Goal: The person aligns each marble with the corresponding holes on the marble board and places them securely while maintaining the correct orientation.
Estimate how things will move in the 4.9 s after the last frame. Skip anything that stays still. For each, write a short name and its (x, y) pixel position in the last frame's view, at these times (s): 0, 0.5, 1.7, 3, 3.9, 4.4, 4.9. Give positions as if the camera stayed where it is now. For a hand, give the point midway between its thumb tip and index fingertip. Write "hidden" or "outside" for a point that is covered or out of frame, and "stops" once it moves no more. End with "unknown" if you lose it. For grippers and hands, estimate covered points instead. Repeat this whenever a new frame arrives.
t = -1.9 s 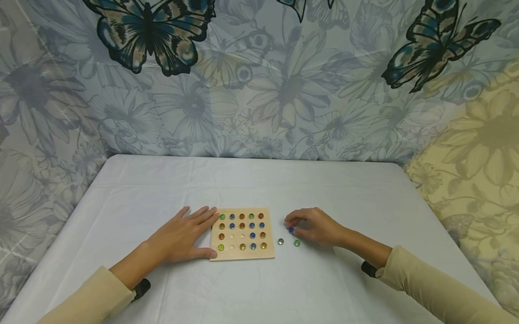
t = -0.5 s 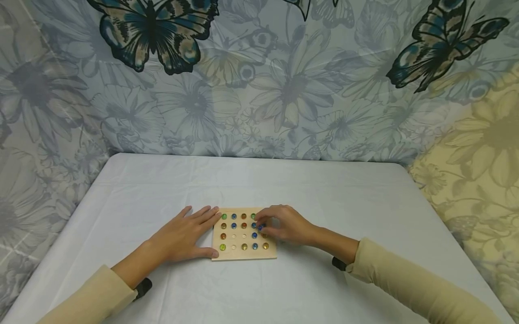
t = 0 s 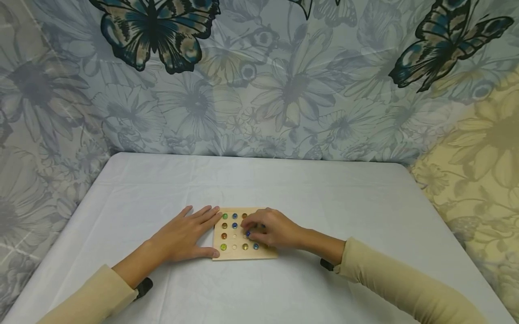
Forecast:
green glass marble: (300, 244) (300, 244) (300, 244) (300, 241) (286, 235) (272, 233) (252, 233)
right hand: (251, 235) (248, 236) (292, 232) (302, 244) (292, 237) (276, 235) (257, 235)

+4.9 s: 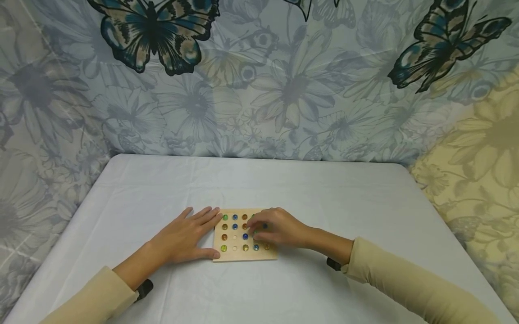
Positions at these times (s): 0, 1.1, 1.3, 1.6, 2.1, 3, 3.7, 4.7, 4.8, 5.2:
green glass marble: (252, 234) (235, 235) stops
clear glass marble: (284, 243) (284, 243) (284, 243) (284, 243) (284, 243) (284, 243) (284, 241) (256, 239) (252, 240) (240, 244)
right hand: (257, 235) (235, 237) (236, 236) (249, 229) (278, 230) (289, 242) (289, 239) (259, 237) (255, 238) (244, 243)

